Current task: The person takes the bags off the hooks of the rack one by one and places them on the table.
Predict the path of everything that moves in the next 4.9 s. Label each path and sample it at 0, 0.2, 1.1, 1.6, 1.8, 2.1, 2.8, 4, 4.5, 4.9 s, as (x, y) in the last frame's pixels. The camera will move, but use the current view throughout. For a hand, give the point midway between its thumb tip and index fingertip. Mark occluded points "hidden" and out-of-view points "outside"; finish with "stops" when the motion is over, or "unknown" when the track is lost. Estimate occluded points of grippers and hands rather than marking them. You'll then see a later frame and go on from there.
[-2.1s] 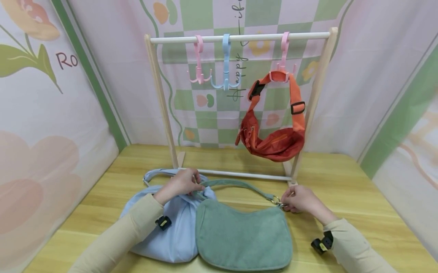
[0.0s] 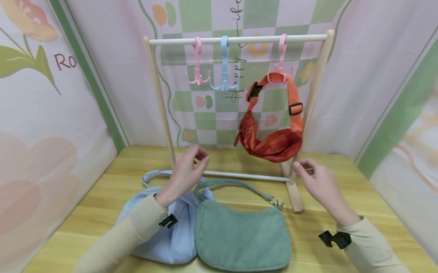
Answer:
left hand: (218, 157) (219, 149) (230, 128) (236, 116) (238, 113) (240, 108) (240, 102) (251, 101) (254, 100) (256, 99)
right hand: (303, 163) (306, 158) (322, 128) (324, 110) (322, 107) (318, 102) (312, 79) (310, 56) (310, 50) (306, 46)

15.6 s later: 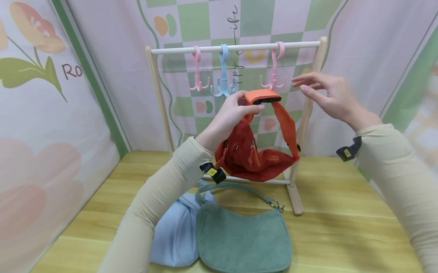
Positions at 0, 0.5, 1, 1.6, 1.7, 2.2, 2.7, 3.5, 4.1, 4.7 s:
red-orange waist bag: (257, 159) (256, 163) (255, 166) (256, 169) (257, 170) (260, 173) stops
left hand: (269, 103) (268, 106) (267, 108) (266, 113) (265, 113) (261, 116) (258, 122) (251, 123) (243, 126) (242, 132)
right hand: (306, 85) (300, 107) (292, 124) (288, 135) (289, 136) (295, 135) (301, 134) (304, 133) (307, 133) (310, 135)

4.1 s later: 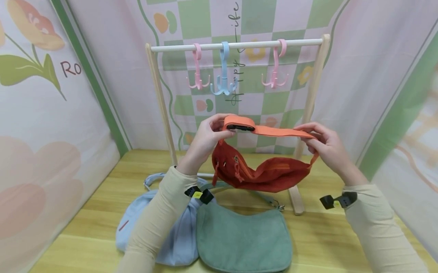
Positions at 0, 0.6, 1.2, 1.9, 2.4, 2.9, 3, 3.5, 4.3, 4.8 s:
red-orange waist bag: (260, 173) (261, 172) (258, 171) (259, 171) (262, 170) (269, 173) (270, 173) (277, 179) (291, 186) (302, 192)
left hand: (244, 125) (243, 131) (236, 128) (235, 126) (234, 118) (237, 119) (238, 120) (247, 126) (258, 140) (268, 149)
right hand: (309, 133) (312, 134) (312, 138) (316, 138) (319, 137) (326, 138) (327, 138) (334, 140) (343, 149) (355, 154)

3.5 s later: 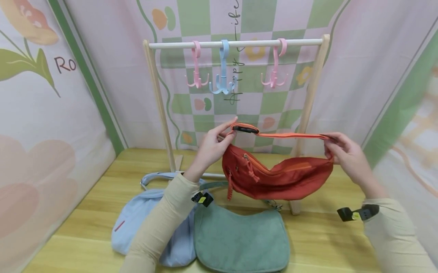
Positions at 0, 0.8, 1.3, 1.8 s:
red-orange waist bag: (276, 179) (289, 186) (301, 192) (308, 198)
left hand: (246, 125) (257, 139) (267, 149) (273, 155)
right hand: (332, 140) (342, 149) (353, 155) (362, 162)

